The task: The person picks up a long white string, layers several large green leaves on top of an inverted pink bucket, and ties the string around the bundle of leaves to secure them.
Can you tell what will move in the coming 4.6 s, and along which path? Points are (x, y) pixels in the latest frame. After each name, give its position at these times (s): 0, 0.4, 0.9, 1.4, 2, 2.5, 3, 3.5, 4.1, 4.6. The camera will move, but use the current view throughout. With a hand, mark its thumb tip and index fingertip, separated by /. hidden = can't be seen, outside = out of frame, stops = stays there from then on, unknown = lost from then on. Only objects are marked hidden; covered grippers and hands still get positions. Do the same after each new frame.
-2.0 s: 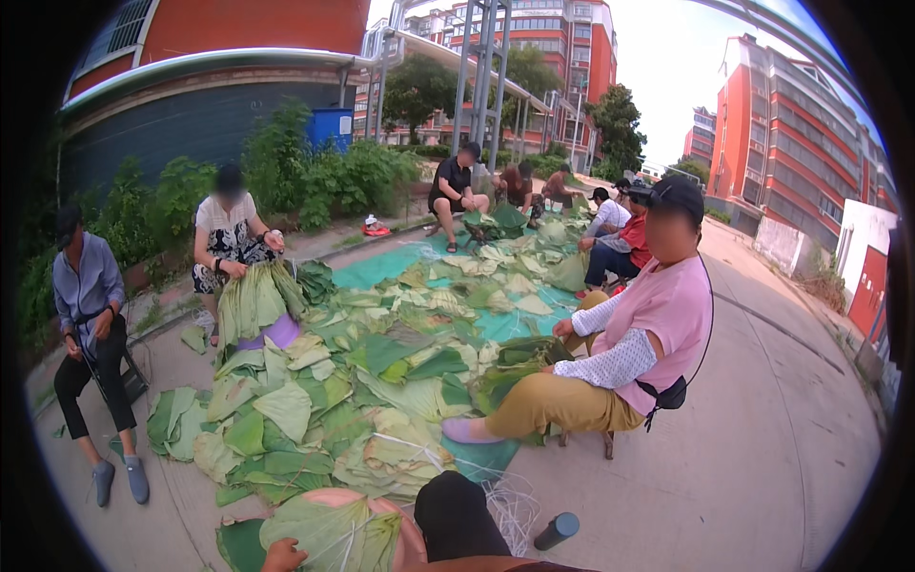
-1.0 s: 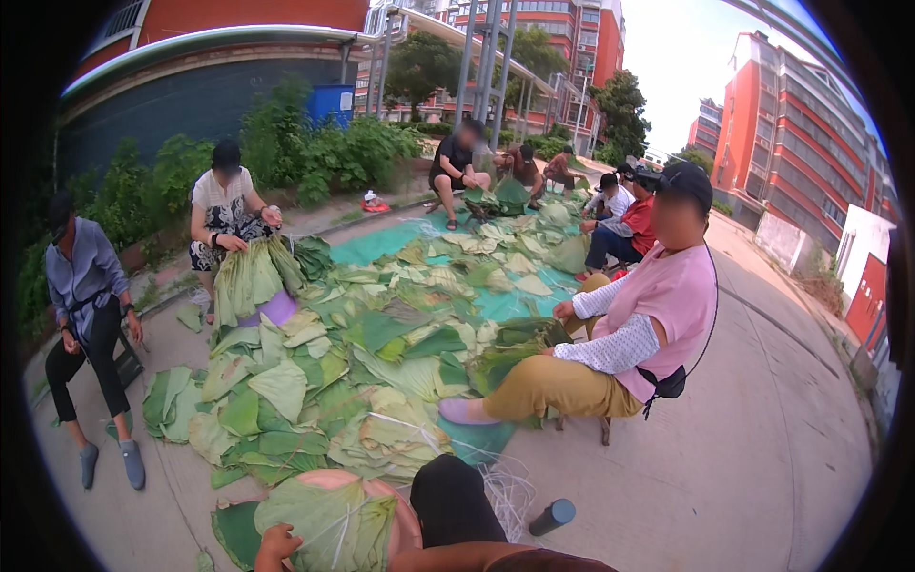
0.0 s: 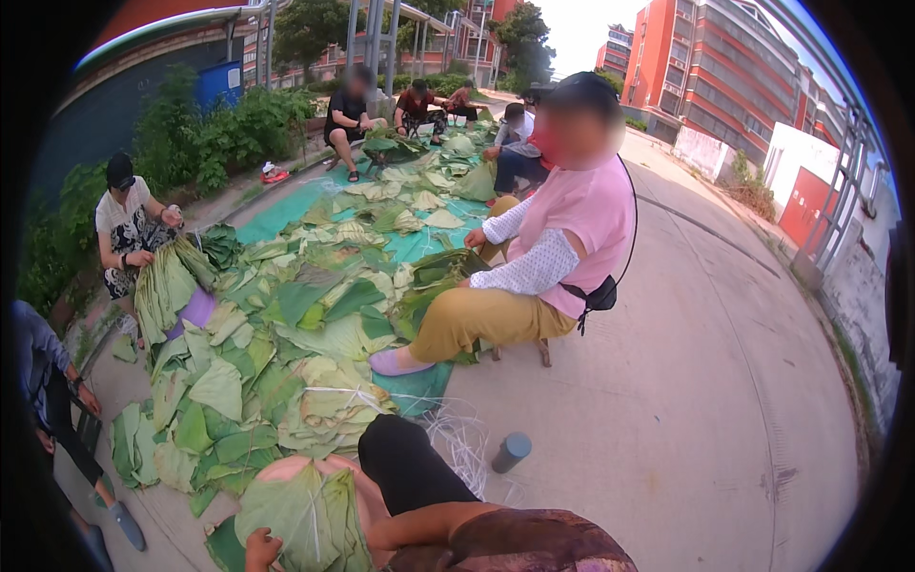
right hand: (347, 465)/(307, 467) (356, 468)/(323, 467) (351, 463)/(312, 466) (341, 467)/(299, 471) (340, 467)/(297, 471) (354, 461)/(308, 466) (332, 466)/(292, 469) stops

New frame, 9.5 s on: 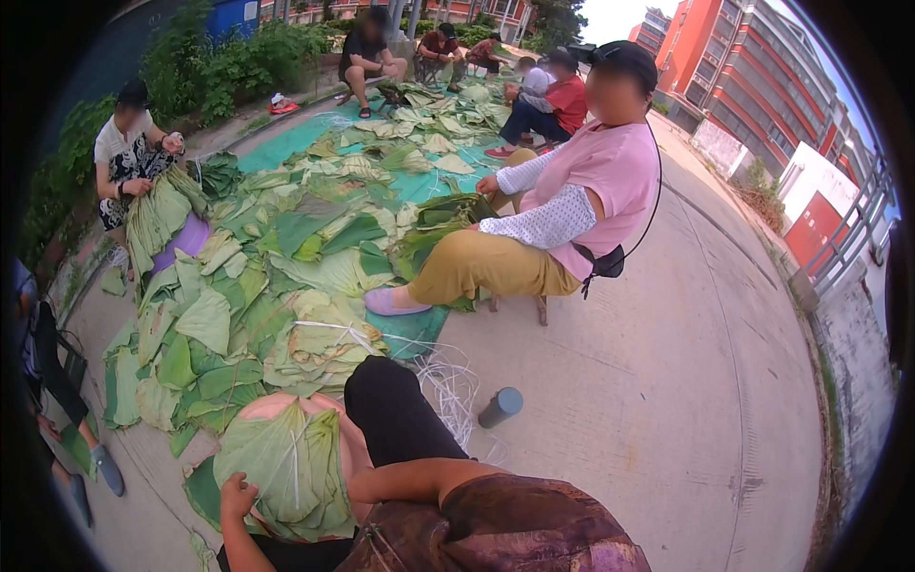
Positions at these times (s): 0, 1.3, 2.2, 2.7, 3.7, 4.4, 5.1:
right hand: (327, 442)/(293, 431) (374, 493)/(299, 518) (379, 456)/(343, 464) (333, 443)/(302, 445) (372, 492)/(368, 485) (371, 488)/(370, 489) unknown

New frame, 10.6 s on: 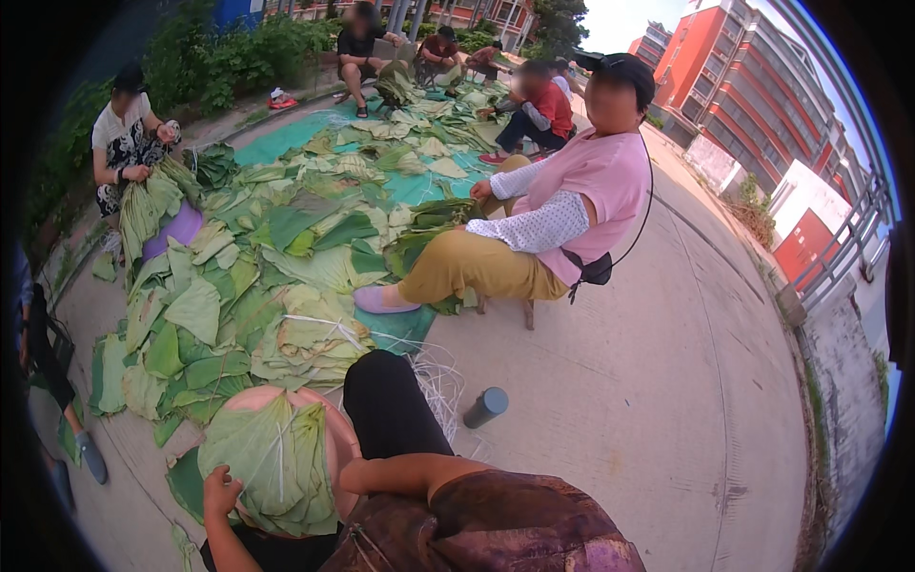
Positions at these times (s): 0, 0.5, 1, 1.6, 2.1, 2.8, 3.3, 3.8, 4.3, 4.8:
left hand: (238, 481)/(225, 465) (239, 481)/(225, 465) (239, 483)/(225, 466) (237, 485)/(222, 469) (282, 520)/(254, 427) outside/(410, 466) outside/(386, 492) (263, 437)/(259, 414) (234, 468)/(223, 452) (238, 479)/(227, 463)

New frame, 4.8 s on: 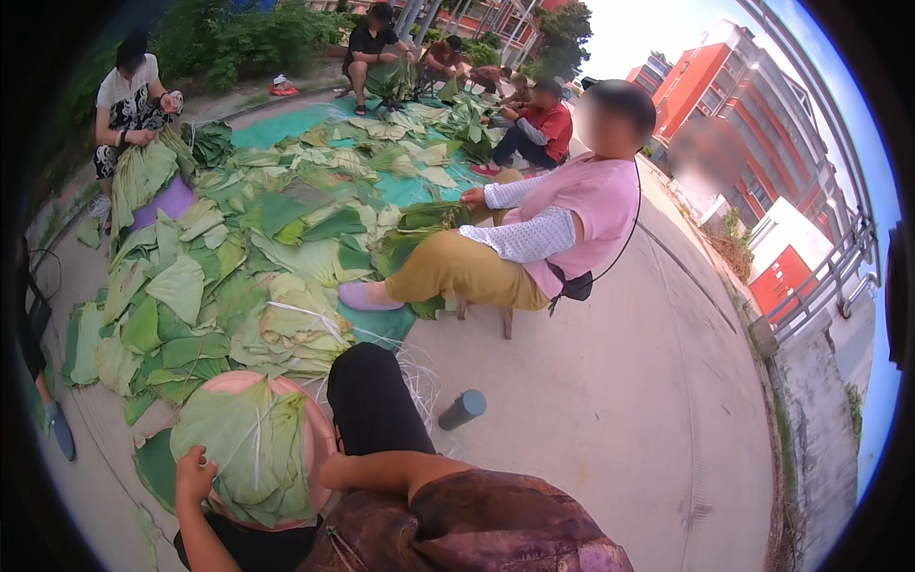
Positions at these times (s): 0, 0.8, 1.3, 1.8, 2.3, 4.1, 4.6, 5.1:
left hand: (213, 462)/(201, 445) (212, 464)/(202, 449) (233, 459)/(220, 444) (222, 458)/(209, 445) (221, 462)/(208, 449) (208, 463)/(194, 450) (215, 472)/(204, 458) (220, 470)/(210, 455)
right hand: (316, 465)/(313, 460) (330, 476)/(326, 471) (341, 480)/(337, 477) (339, 474)/(336, 472) (342, 476)/(338, 473) (236, 296)/(224, 255) (298, 429)/(301, 421) (271, 410)/(279, 387)

